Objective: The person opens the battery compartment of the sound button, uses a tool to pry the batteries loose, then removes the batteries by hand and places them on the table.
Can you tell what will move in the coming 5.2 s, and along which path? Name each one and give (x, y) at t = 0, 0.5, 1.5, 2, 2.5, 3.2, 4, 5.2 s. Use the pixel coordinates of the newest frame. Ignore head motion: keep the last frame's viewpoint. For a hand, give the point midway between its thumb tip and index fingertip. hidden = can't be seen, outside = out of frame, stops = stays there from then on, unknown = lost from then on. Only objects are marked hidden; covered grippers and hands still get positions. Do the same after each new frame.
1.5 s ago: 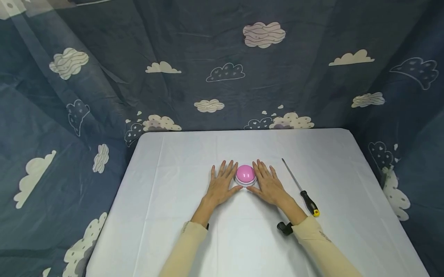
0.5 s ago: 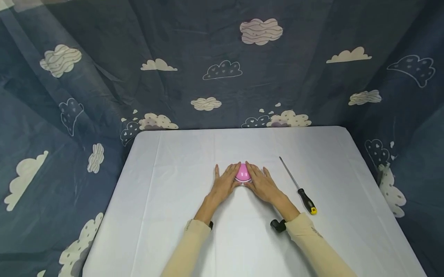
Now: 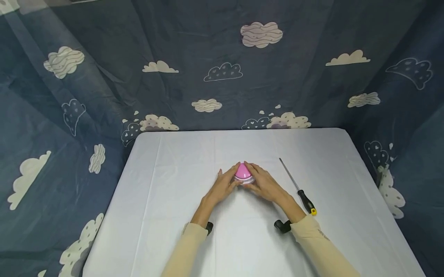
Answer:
white battery cover: hidden hidden hidden (257, 174) (257, 178) (254, 180) (249, 183) (246, 180)
right hand: (251, 173) (255, 169) (260, 166) (262, 164) (261, 167) (262, 169) (258, 177) (258, 175)

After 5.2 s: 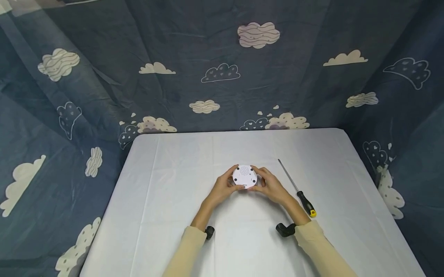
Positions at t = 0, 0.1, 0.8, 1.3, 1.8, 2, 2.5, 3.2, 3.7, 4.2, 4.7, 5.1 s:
white battery cover: (245, 182) (244, 181) (243, 180) (242, 180) (242, 180) (242, 180) (240, 180) (240, 179) (240, 179) (242, 179) (243, 180) (251, 171)

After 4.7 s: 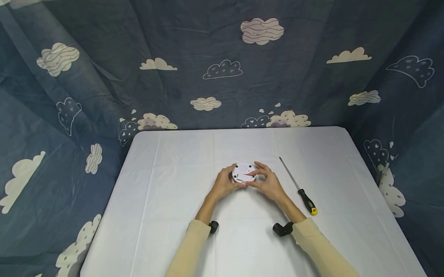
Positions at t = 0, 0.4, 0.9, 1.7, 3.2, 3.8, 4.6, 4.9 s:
white battery cover: (245, 178) (252, 169) (269, 158) (272, 159) stops
black and yellow screwdriver: (298, 186) (298, 186) (298, 186) (298, 186) (302, 190) (305, 185) (304, 177) (298, 175)
right hand: (254, 179) (262, 170) (277, 159) (281, 161) (312, 198) (317, 194) (320, 182) (316, 179)

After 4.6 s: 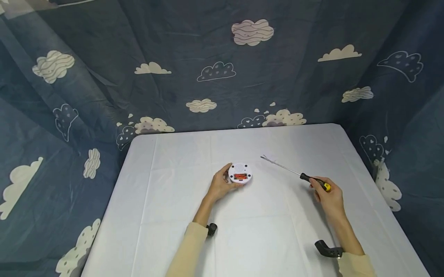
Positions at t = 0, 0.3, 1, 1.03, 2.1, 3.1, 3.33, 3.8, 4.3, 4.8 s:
black and yellow screwdriver: (297, 174) (291, 171) (281, 173) (281, 173) (276, 164) (283, 174) stops
right hand: (315, 179) (311, 176) (301, 173) (301, 172) (293, 159) (304, 172) (305, 177) stops

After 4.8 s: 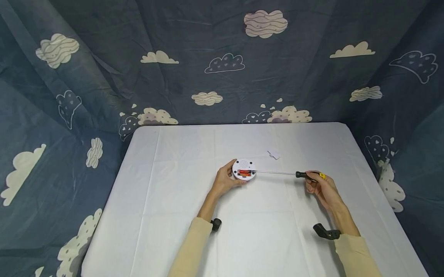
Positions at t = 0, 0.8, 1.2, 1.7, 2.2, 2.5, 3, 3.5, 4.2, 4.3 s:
black and yellow screwdriver: (290, 174) (290, 172) (288, 170) (288, 169) (279, 176) (287, 174) (291, 170) (289, 169) stops
right hand: (312, 174) (310, 171) (308, 166) (308, 166) (301, 175) (307, 172) (311, 167) (306, 165) stops

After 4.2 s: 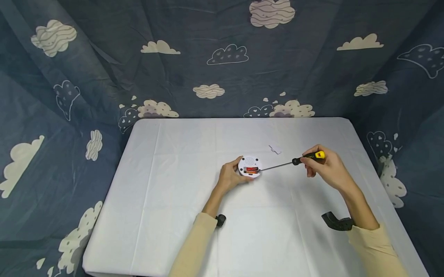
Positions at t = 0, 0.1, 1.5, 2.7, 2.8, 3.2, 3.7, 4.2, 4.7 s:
black and yellow screwdriver: (291, 162) (290, 163) (297, 170) (296, 173) (296, 173) (295, 176) (296, 176) (298, 177) (312, 166)
right hand: (307, 159) (308, 158) (318, 167) (317, 172) (316, 173) (316, 174) (316, 176) (320, 177) (329, 171)

